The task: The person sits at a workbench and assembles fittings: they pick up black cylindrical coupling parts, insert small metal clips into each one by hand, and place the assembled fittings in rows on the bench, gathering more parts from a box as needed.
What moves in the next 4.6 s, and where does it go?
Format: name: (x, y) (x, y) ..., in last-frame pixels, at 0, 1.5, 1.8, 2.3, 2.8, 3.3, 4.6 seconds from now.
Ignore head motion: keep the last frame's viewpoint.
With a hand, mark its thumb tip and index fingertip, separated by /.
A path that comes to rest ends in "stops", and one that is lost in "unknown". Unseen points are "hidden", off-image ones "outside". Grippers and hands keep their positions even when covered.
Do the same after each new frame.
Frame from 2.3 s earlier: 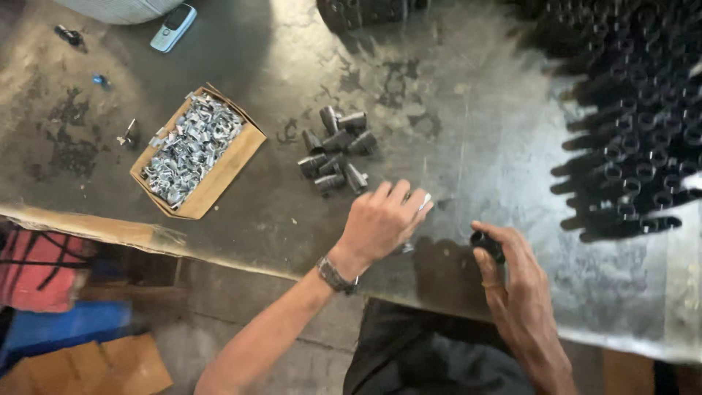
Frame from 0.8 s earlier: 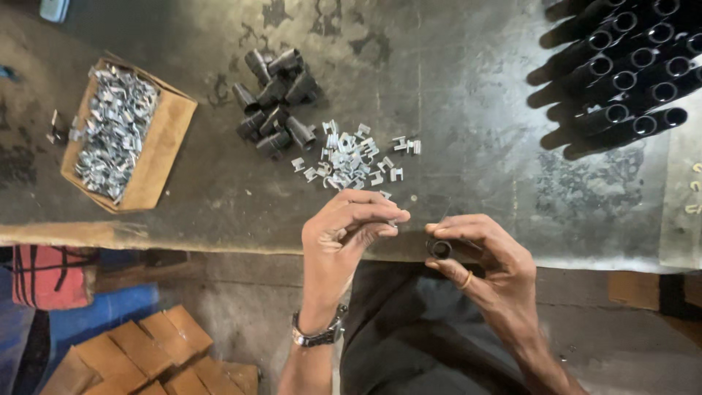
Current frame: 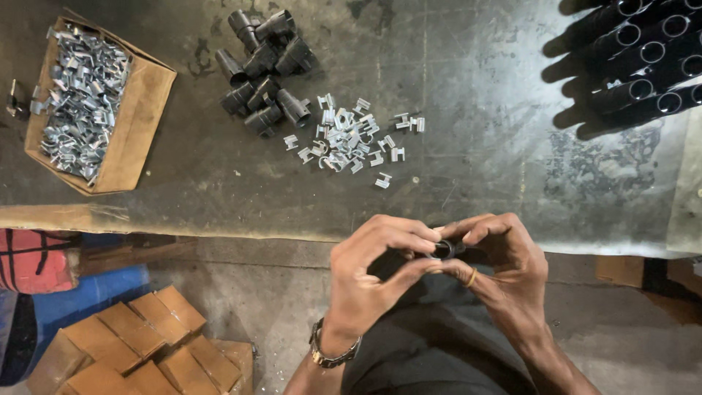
black cylindrical coupling: (443, 250) (519, 129) (519, 129) (519, 129) (519, 129) (519, 129) hidden
black cylindrical coupling: (293, 106) (293, 106) (295, 102) (412, 251) (421, 238) (495, 137) hidden
small metal clip: hidden (361, 201) (320, 249) (396, 260) hidden hidden hidden
left hand: (437, 262)/(425, 245) (367, 210)/(352, 202) (320, 238)/(312, 233) (397, 271)/(386, 251) (432, 257)/(413, 220) (492, 155)/(490, 104) (262, 143)/(255, 119)
right hand: (444, 262)/(469, 239) (317, 152)/(320, 119) (304, 127)/(301, 93) (412, 256)/(417, 231) (428, 249)/(436, 222) (507, 202)/(531, 178) (305, 90)/(277, 64)

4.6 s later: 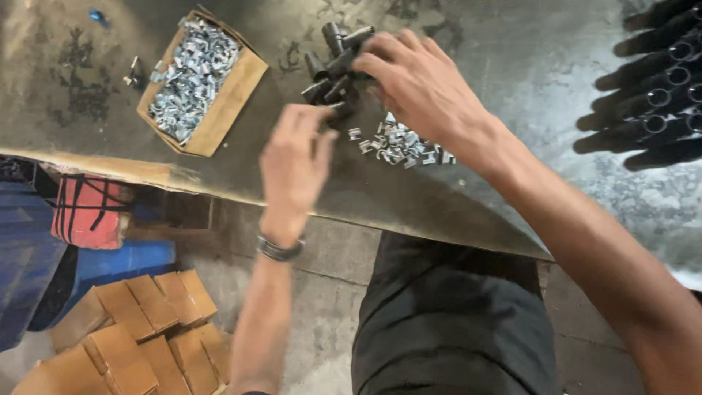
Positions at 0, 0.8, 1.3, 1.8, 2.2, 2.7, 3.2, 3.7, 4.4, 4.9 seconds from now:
black cylindrical coupling: hidden (510, 92) (517, 233) (485, 230) (487, 234) (490, 235) (485, 237) (520, 224) (568, 187) (568, 187)
black cylindrical coupling: (337, 113) (337, 113) (337, 113) (337, 113) (337, 113) (337, 113) (337, 113) (337, 113) (351, 124) (361, 132)
small metal clip: hidden hidden hidden (427, 198) (428, 205) (456, 223) (478, 237) hidden hidden hidden
left hand: (334, 133)/(333, 112) (385, 186)/(391, 157) (435, 196)/(434, 185) (420, 210)/(436, 180) (430, 215)/(424, 204) (466, 234)/(456, 215) (488, 251)/(475, 225) (482, 245)/(470, 192) (347, 114)/(331, 63) (371, 137)/(361, 92)
right hand: (379, 94)/(361, 69) (495, 102)/(527, 80) (502, 234)/(506, 207) (473, 242)/(488, 213) (471, 248)/(491, 221) (477, 250)/(491, 220) (485, 250)/(493, 219) (504, 233)/(526, 209) (439, 233)/(448, 202) (434, 226)/(443, 189)

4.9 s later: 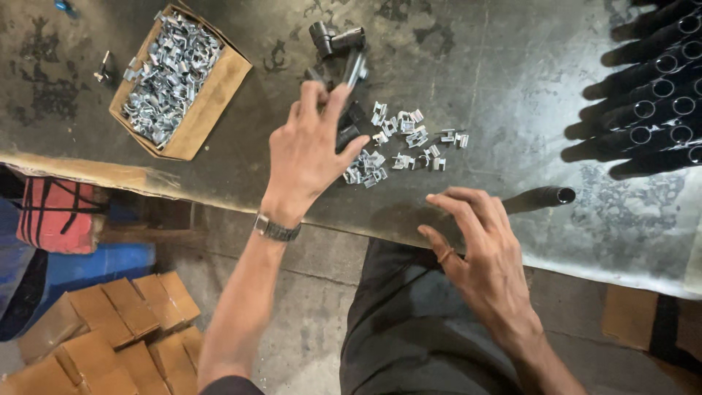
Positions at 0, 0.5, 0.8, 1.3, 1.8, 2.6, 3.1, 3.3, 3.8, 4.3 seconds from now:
black cylindrical coupling: hidden hidden (480, 195) (473, 204) (487, 232) (471, 260) (460, 270) (461, 266) (495, 250) (505, 215)
black cylindrical coupling: (349, 136) hidden hidden hidden (447, 219) stops
left hand: (359, 141)/(349, 95) (411, 170)/(432, 137) (462, 215)/(489, 159) (449, 205)/(456, 170) (439, 180)/(441, 166) (443, 273)/(444, 262) (455, 285)/(450, 257) (455, 285)/(453, 258) (439, 257)/(428, 218) (400, 175)/(397, 148)
right hand: (424, 234)/(433, 197) (446, 237)/(477, 191) (457, 236)/(494, 184) (469, 228)/(478, 196) (479, 244)/(503, 216) (465, 278)/(479, 245) (463, 287)/(488, 262) (460, 287)/(486, 264) (481, 261)/(508, 244) (464, 244)/(481, 223)

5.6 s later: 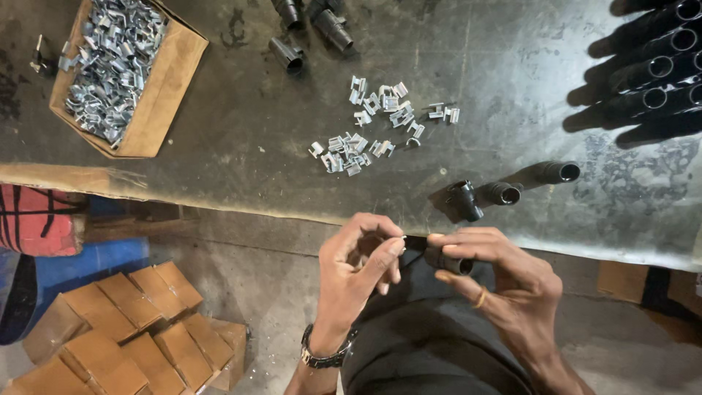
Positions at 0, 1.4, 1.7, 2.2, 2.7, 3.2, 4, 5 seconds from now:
black cylindrical coupling: (450, 259) (458, 266) (444, 158) (494, 134) stops
black cylindrical coupling: (333, 30) (333, 30) (333, 30) (333, 30) (326, 57) (318, 84) (309, 104) (437, 249)
small metal clip: (400, 244) (452, 268) hidden hidden hidden hidden hidden hidden
small metal clip: hidden hidden hidden (427, 117) (356, 67) (341, 80) hidden (386, 236)
left hand: (397, 242)/(396, 232) (461, 284)/(451, 254) (453, 168)/(447, 142) (423, 121)/(423, 100) (357, 69)/(357, 47) (336, 92)/(333, 75) (331, 116)/(323, 96) (397, 233)/(384, 221)
right hand: (444, 276)/(449, 246) (450, 282)/(497, 246) (458, 266)/(499, 243) (428, 269)/(433, 252) (404, 254)/(407, 222) (409, 239)/(419, 198) (394, 235)/(398, 194) (428, 260)/(428, 227)

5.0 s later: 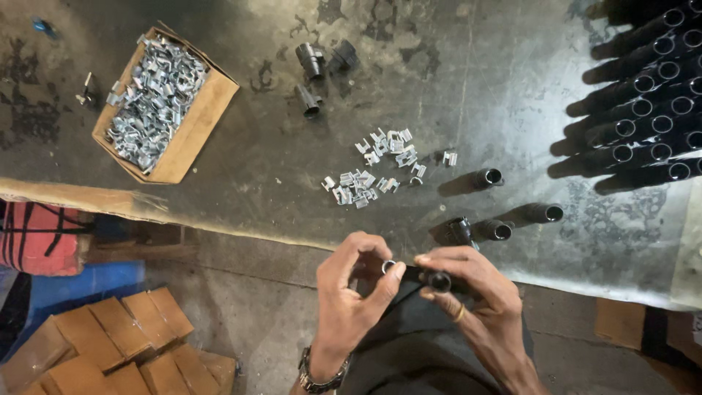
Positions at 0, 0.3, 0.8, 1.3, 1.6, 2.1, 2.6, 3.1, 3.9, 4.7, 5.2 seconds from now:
black cylindrical coupling: (461, 232) (461, 232) (461, 232) (461, 232) (461, 232) (474, 232) (449, 281) (474, 277) (437, 291) (441, 293) (442, 300)
black cylindrical coupling: (437, 281) (440, 280) (435, 285) (433, 281) (411, 234) (446, 215) stops
small metal clip: (389, 267) (406, 266) (427, 290) hidden hidden hidden hidden hidden hidden hidden hidden
small metal clip: hidden hidden hidden hidden hidden hidden hidden hidden (411, 212) (418, 289) (434, 300)
left hand: (400, 265)/(388, 252) (409, 282)/(405, 256) (432, 301)/(426, 277) (447, 303)/(435, 261) (426, 245)/(416, 222) (467, 271)/(474, 235) (455, 295)/(459, 284) (367, 204)/(367, 191) (406, 233)/(400, 211) (416, 296)/(413, 285) (434, 313)/(434, 288)
right hand: (428, 291)/(429, 261) (428, 298)/(437, 264) (432, 297)/(441, 267) (444, 295)/(449, 264) (464, 282)/(529, 255) (482, 280)/(526, 259) (457, 288)/(466, 262) (446, 293)/(468, 274) (434, 305)/(435, 277) (435, 311)/(442, 280) (440, 313)/(446, 283)

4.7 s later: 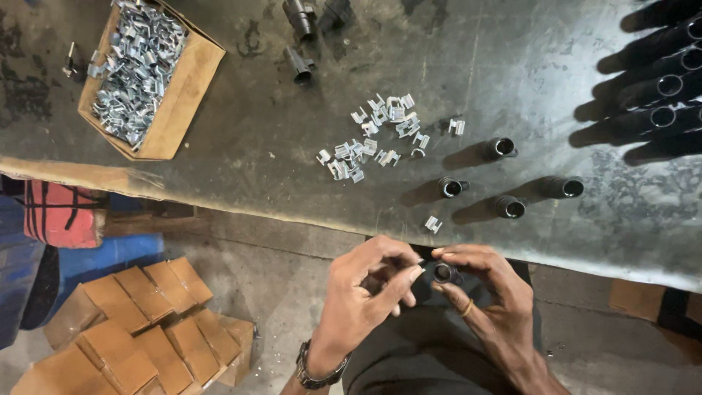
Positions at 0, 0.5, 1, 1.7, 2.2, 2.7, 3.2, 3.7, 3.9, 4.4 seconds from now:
black cylindrical coupling: (443, 272) (445, 278) (441, 279) (478, 216) stops
bunch of black couplings: (309, 31) (309, 31) (309, 31) (309, 31) (363, 132) (411, 222) (452, 300) (463, 298) (474, 298) (478, 300)
small metal clip: (420, 267) (436, 279) hidden hidden hidden hidden hidden hidden hidden hidden
small metal clip: (433, 224) (433, 224) (433, 224) (433, 224) (433, 224) (433, 224) (433, 224) (427, 277) (438, 294) (440, 307)
left hand: (417, 274)/(415, 262) (435, 292)/(436, 267) (438, 297)/(440, 264) (448, 224)/(438, 203) (350, 29)/outside (350, 203)/(368, 174) (441, 257)/(433, 224) (427, 291)/(430, 262) (438, 302)/(441, 279) (440, 312)/(447, 293)
right hand: (438, 288)/(447, 256) (444, 290)/(451, 259) (445, 290)/(450, 259) (503, 271)/(526, 255) (426, 294)/(431, 277) (446, 298)/(402, 265) (460, 312)/(438, 284) (439, 316)/(445, 284) (446, 317)/(468, 277) (463, 315)/(478, 287)

